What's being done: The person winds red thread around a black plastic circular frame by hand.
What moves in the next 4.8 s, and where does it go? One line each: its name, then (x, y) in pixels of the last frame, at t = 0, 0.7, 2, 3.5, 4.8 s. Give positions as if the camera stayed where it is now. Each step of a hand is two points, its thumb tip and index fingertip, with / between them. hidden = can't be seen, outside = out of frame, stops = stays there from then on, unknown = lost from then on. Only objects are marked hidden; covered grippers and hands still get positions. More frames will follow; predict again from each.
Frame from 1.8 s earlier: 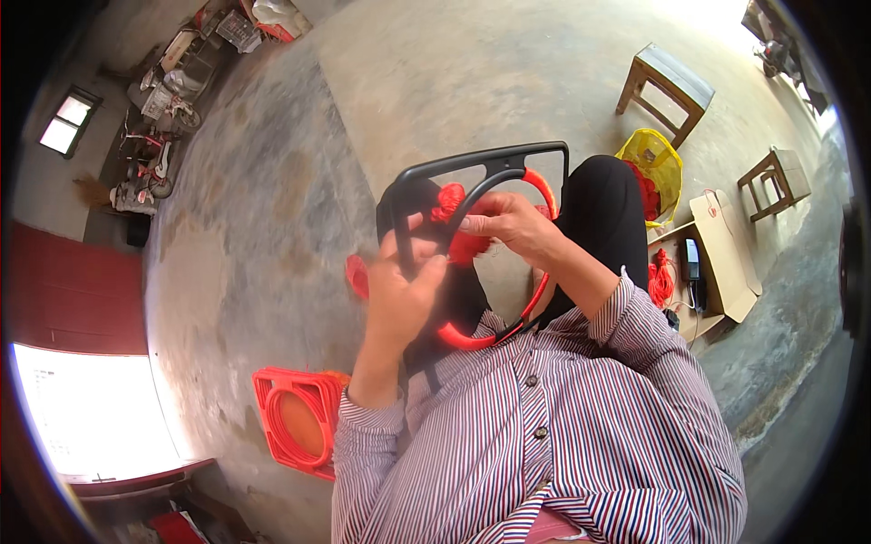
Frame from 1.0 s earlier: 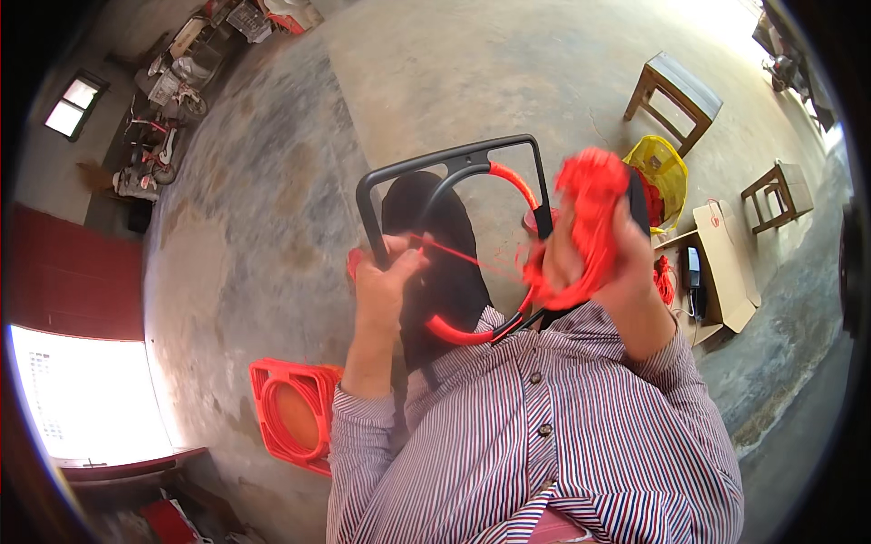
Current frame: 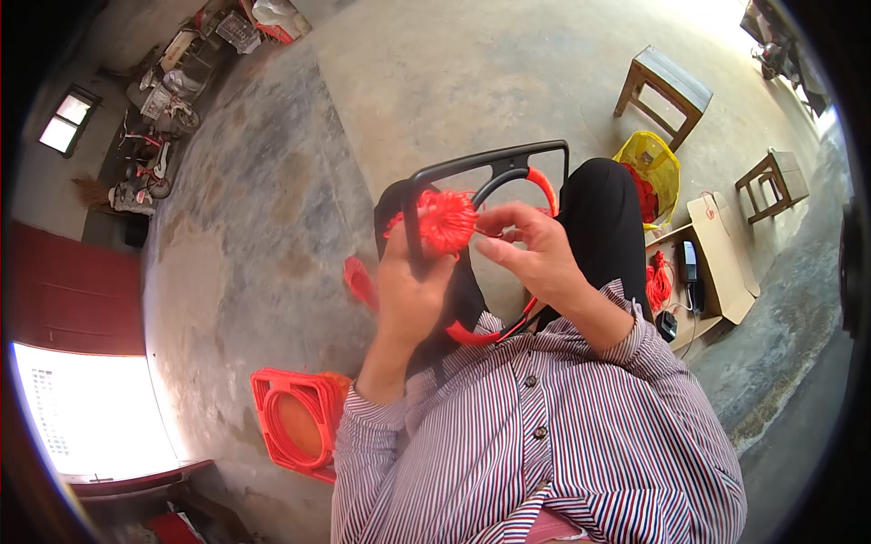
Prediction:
black plastic frame with circular ring: (493, 253) (464, 257) (464, 256) (467, 255) (445, 255)
bundle of red thread: (438, 223) (526, 269) (520, 269) (503, 245) (634, 233)
left hand: (447, 256)/(426, 213) (415, 254)/(420, 258) (413, 253)/(417, 254) (414, 247)/(418, 252) (377, 255)/(385, 256)
right hand: (475, 255)/(485, 217) (540, 249)/(513, 223) (539, 258)/(505, 232) (495, 238)/(498, 225) (644, 200)/(610, 207)

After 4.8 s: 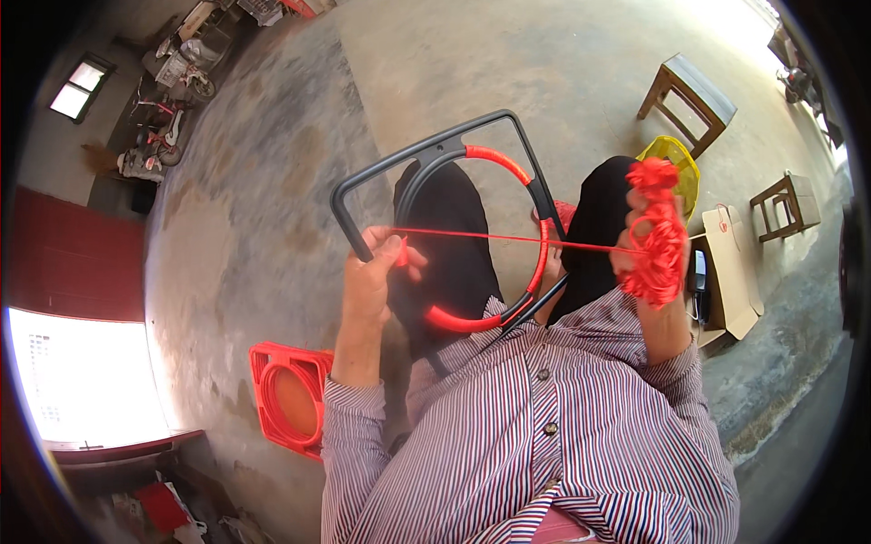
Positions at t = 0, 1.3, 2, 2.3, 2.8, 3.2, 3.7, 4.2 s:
black plastic frame with circular ring: (463, 239) (507, 239) (485, 242) (470, 241) (503, 238) (513, 237) (476, 239) (491, 239)
bundle of red thread: (656, 234) (476, 185) (579, 164) (571, 294) (455, 209) (462, 198) (625, 228) (514, 231)
left hand: (394, 234)/(400, 236) (465, 239)/(451, 191) (422, 231)/(409, 210) (409, 234)/(416, 231) (451, 233)/(451, 232) (466, 233)/(451, 184) (418, 231)/(419, 232) (438, 228)/(443, 230)
right hand: (667, 203)/(635, 205) (473, 219)/(481, 174) (627, 129)/(582, 105) (587, 276)/(544, 263) (472, 208)/(457, 196) (474, 220)/(480, 174) (668, 186)/(612, 182) (505, 214)/(518, 202)

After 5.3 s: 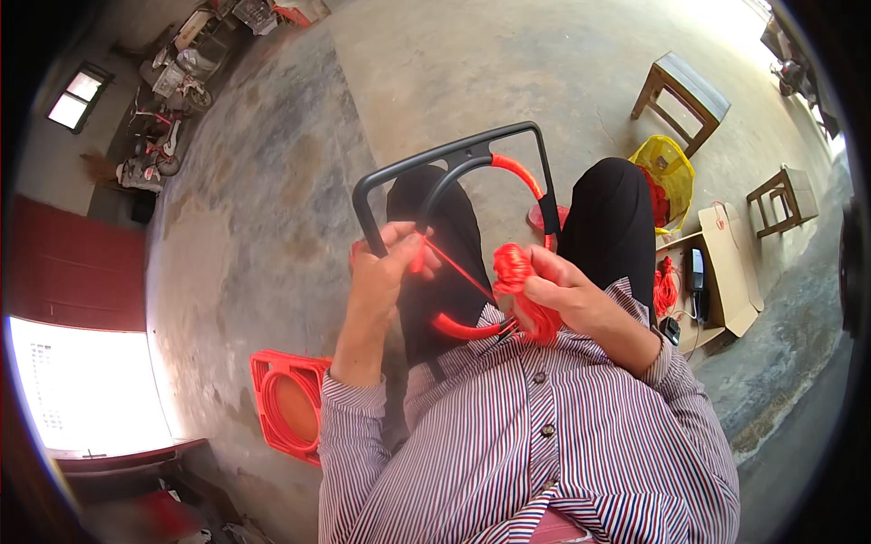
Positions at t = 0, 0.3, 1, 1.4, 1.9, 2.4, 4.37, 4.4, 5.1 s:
black plastic frame with circular ring: (474, 245) (486, 243) (492, 243) (474, 246) (471, 245) (484, 248) (478, 245) (483, 244) (472, 245)
bundle of red thread: (525, 291) (494, 216) (481, 174) (506, 278) (470, 228) (433, 239) (422, 232) (427, 231) (499, 267)
left hand: (417, 236)/(422, 237) (430, 232)/(433, 230) (440, 241)/(417, 197) (416, 233)/(424, 238) (389, 235)/(441, 260) (400, 238)/(456, 244) (414, 245)/(438, 236) (416, 246)/(438, 236) (411, 247)/(446, 253)
right hand: (531, 275)/(504, 267) (492, 205)/(498, 185) (524, 169)/(512, 138) (508, 278)/(490, 267) (467, 241)/(482, 218) (478, 225)/(452, 194) (466, 266)/(459, 222) (461, 272)/(452, 224) (479, 265)/(490, 238)

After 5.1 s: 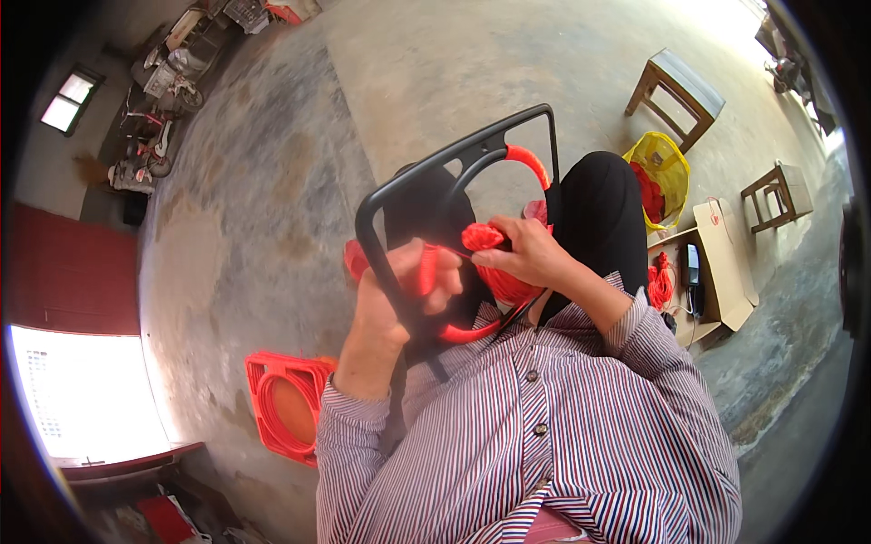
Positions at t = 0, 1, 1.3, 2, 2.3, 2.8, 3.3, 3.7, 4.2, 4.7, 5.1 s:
black plastic frame with circular ring: (474, 242) (495, 243) (498, 243) (484, 242) (459, 241) (479, 242) (498, 246) (485, 241) (448, 243) (500, 244) (480, 242)
bundle of red thread: (498, 264) (434, 227) (436, 228) (485, 177) (600, 213) (496, 256) (444, 239) (475, 193) (578, 245) (448, 212) (422, 229)
left hand: (412, 244)/(446, 250) (415, 246)/(452, 235) (420, 244)/(455, 235) (402, 242)/(438, 228) (374, 250)/(405, 243) (409, 238)/(451, 232) (419, 252)/(463, 235) (411, 245)/(443, 227) (374, 243)/(408, 247) (409, 245)/(467, 243) (415, 245)/(438, 232)
right hand: (479, 262)/(490, 235) (726, 464)/outside (737, 473)/outside (545, 146)/(521, 119) (622, 153)/(582, 165) (474, 248)/(488, 228) (493, 236)/(482, 211) (536, 185)/(520, 147) (563, 207)/(556, 211) (471, 212)/(456, 188) (497, 233)/(487, 208)

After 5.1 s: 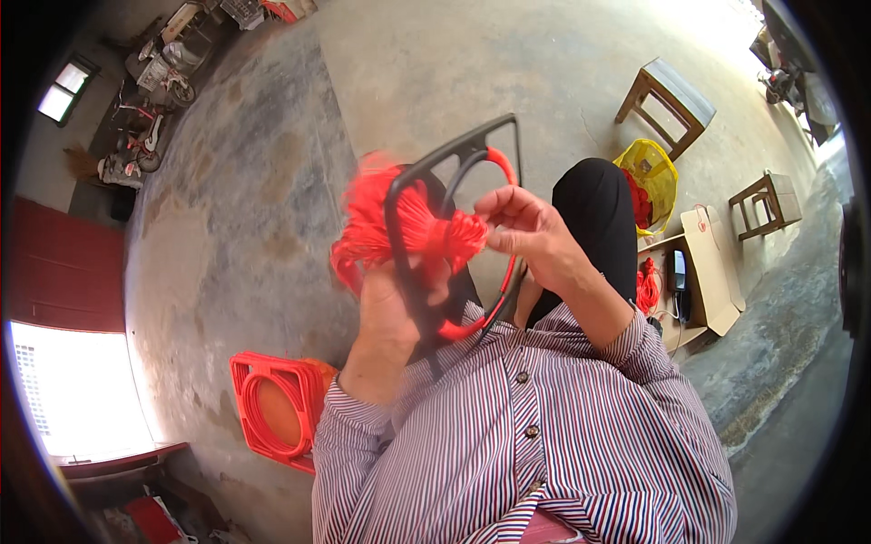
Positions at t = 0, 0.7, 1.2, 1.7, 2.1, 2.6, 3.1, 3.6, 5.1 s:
black plastic frame with circular ring: (468, 242) (447, 239) (456, 240) (492, 246) (480, 242) (454, 238) (477, 239) (479, 240) (491, 241)
bundle of red thread: (411, 228) (574, 224) (488, 255) (429, 238) (436, 224) (587, 210) (473, 232) (415, 231) (440, 237)
left hand: (403, 244)/(426, 232) (369, 230)/(406, 237) (395, 238)/(429, 232) (405, 241)/(464, 239) (431, 254)/(449, 227) (381, 242)/(406, 231) (420, 238)/(447, 220) (405, 234)/(437, 223) (422, 247)/(448, 229)
right hand: (486, 234)/(476, 208) (604, 176)/(565, 187) (479, 261)/(498, 242) (488, 230)/(468, 205) (497, 227)/(489, 182) (622, 154)/(591, 157) (460, 217)/(466, 198) (490, 225)/(477, 199) (474, 198)/(458, 187)

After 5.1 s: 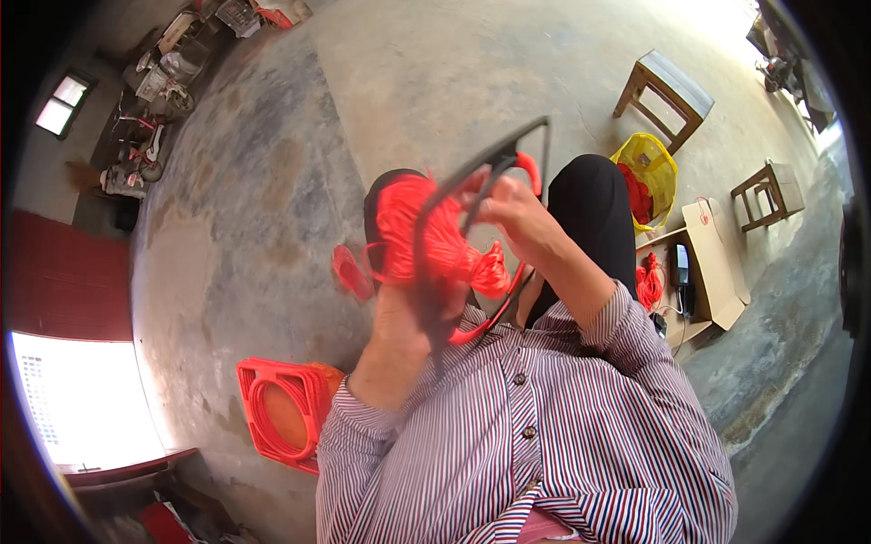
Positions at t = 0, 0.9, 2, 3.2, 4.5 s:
black plastic frame with circular ring: (482, 245) (452, 245) (490, 248) (461, 245) (477, 242)
bundle of red thread: (433, 242) (453, 288) (447, 210) (541, 232) (419, 231)
left hand: (414, 253)/(440, 234) (393, 256)/(400, 235) (425, 252)/(466, 238) (411, 260)/(421, 228) (435, 251)/(447, 228)
right hand: (464, 203)/(450, 192) (497, 244)/(501, 242) (459, 186)/(450, 193) (552, 195)/(523, 188) (472, 252)/(468, 203)

